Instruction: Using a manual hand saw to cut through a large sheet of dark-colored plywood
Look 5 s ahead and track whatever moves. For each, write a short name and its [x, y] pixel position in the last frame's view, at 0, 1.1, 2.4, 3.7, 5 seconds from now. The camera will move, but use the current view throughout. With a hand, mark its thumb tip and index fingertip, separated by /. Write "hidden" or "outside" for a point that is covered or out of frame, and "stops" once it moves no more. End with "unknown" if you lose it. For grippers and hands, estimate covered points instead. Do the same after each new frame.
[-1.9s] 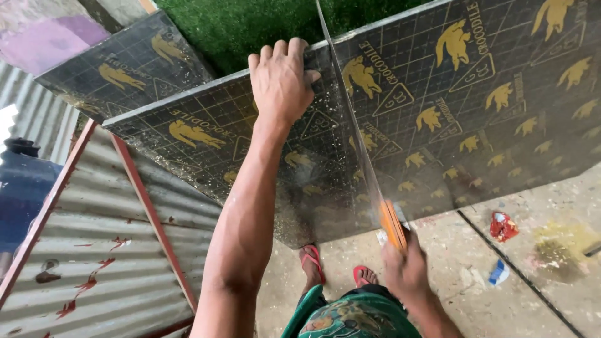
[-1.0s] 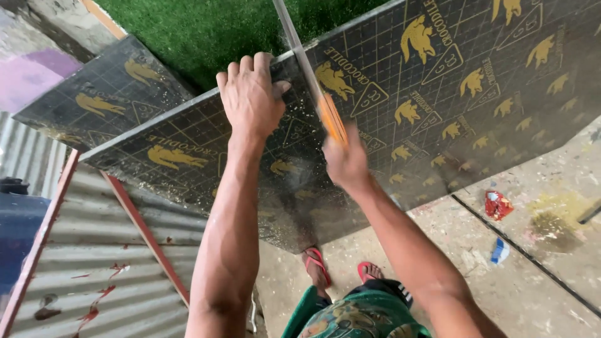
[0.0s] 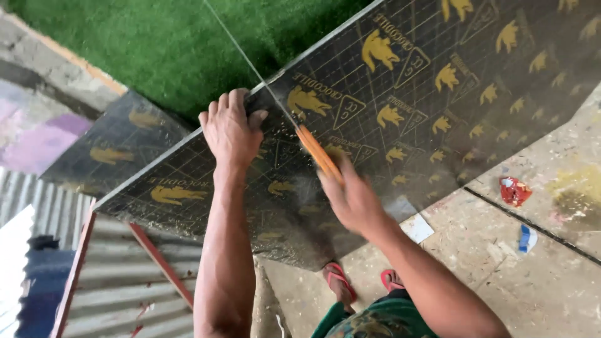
hand saw with orange handle: [278, 100] [317, 168] [332, 176] [273, 94] [272, 97]
left hand: [265, 113]/[245, 95] [267, 114]/[246, 96] [268, 114]/[246, 95] [266, 106]/[255, 87] [266, 113]/[250, 97]
right hand: [337, 188]/[337, 175] [367, 248]/[370, 230] [375, 251]/[376, 230] [310, 163]/[322, 154] [304, 151]/[315, 140]

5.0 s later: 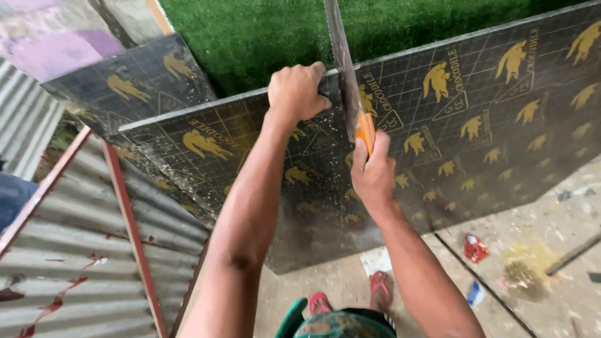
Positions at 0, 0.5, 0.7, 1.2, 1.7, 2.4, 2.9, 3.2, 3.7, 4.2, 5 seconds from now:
hand saw with orange handle: [348, 83] [360, 153] [349, 82] [354, 111] [367, 175] [365, 173] [349, 97] [364, 174] [353, 114] [345, 117] [365, 141]
right hand: [360, 142]/[371, 135] [375, 220]/[381, 214] [356, 147]/[369, 140] [362, 183]/[372, 181] [380, 248]/[390, 238] [377, 245]/[389, 235] [358, 171]/[366, 170] [381, 244]/[388, 237] [362, 187]/[368, 187] [349, 176]/[356, 175] [385, 222]/[395, 203]

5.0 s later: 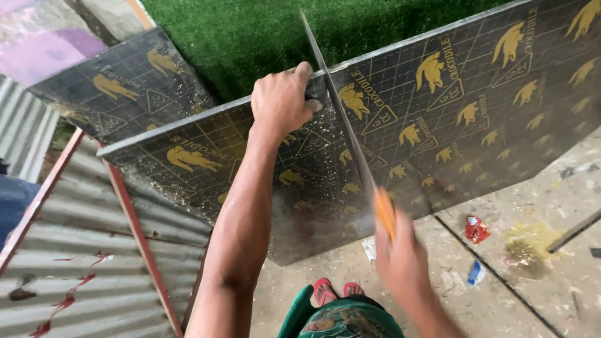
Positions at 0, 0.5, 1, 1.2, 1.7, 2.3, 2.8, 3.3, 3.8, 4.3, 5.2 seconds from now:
hand saw with orange handle: [353, 143] [360, 170] [337, 91] [361, 177] [338, 95] [338, 96] [342, 109] [335, 89] [368, 177] [336, 89] [355, 169]
right hand: [376, 225]/[386, 205] [383, 244]/[396, 223] [358, 175]/[365, 169] [386, 252]/[394, 244] [357, 174]/[365, 166] [356, 170]/[363, 166] [364, 197]/[369, 192] [369, 174]/[379, 142] [398, 260]/[401, 254] [357, 169]/[365, 174] [378, 246]/[384, 242]

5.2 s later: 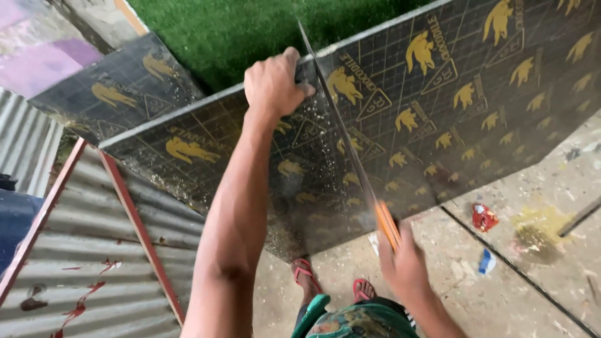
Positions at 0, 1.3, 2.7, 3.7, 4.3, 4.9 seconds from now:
hand saw with orange handle: [352, 155] [328, 84] [320, 58] [353, 154] [333, 110] [323, 62]
right hand: [379, 229]/[386, 225] [351, 158]/[360, 161] [340, 130]/[352, 136] [379, 225]/[383, 224] [357, 184]/[364, 186] [342, 138]/[353, 142]

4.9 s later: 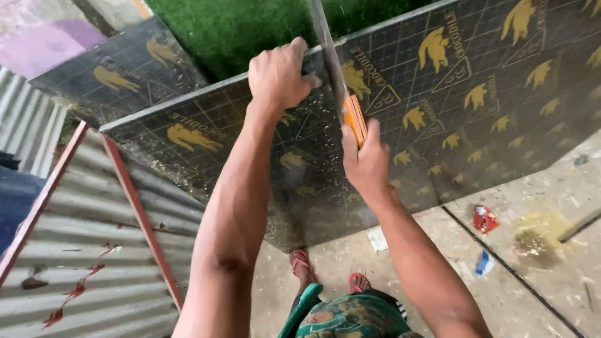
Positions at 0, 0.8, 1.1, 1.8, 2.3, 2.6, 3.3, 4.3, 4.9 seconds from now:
hand saw with orange handle: [332, 61] [336, 77] [357, 150] [363, 164] [332, 68] [361, 152] [364, 160] [333, 66] [326, 57]
left hand: [318, 86]/[296, 63] [321, 85]/[297, 65] [317, 83]/[298, 65] [319, 82]/[299, 63] [319, 83]/[301, 61] [314, 79]/[302, 61] [318, 83]/[302, 64] [314, 79]/[301, 55] [322, 72]/[302, 62]
right hand: [347, 139]/[359, 145] [353, 153]/[362, 160] [379, 222]/[388, 219] [388, 243]/[396, 234] [351, 145]/[366, 150] [385, 228]/[393, 223] [386, 234]/[395, 233] [345, 132]/[357, 133] [351, 126]/[358, 118]

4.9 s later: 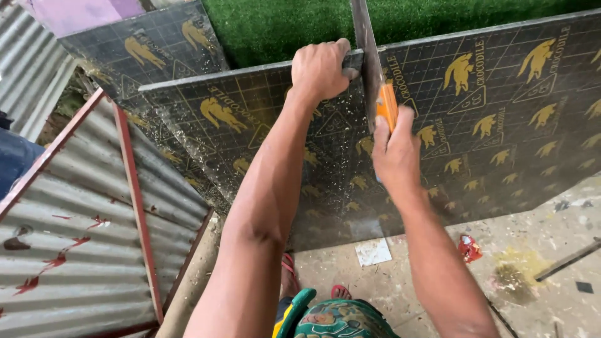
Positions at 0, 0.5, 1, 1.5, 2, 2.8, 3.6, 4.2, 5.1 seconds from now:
hand saw with orange handle: [370, 56] [380, 157] [374, 97] [370, 59] [378, 152] [370, 95] [370, 58] [369, 83] [372, 95]
right hand: [382, 125]/[389, 119] [397, 233]/[403, 228] [386, 180]/[390, 181] [377, 119]/[388, 127] [392, 221]/[398, 223] [379, 170]/[385, 177] [374, 128]/[383, 136] [376, 155]/[383, 160] [376, 158]/[385, 166]

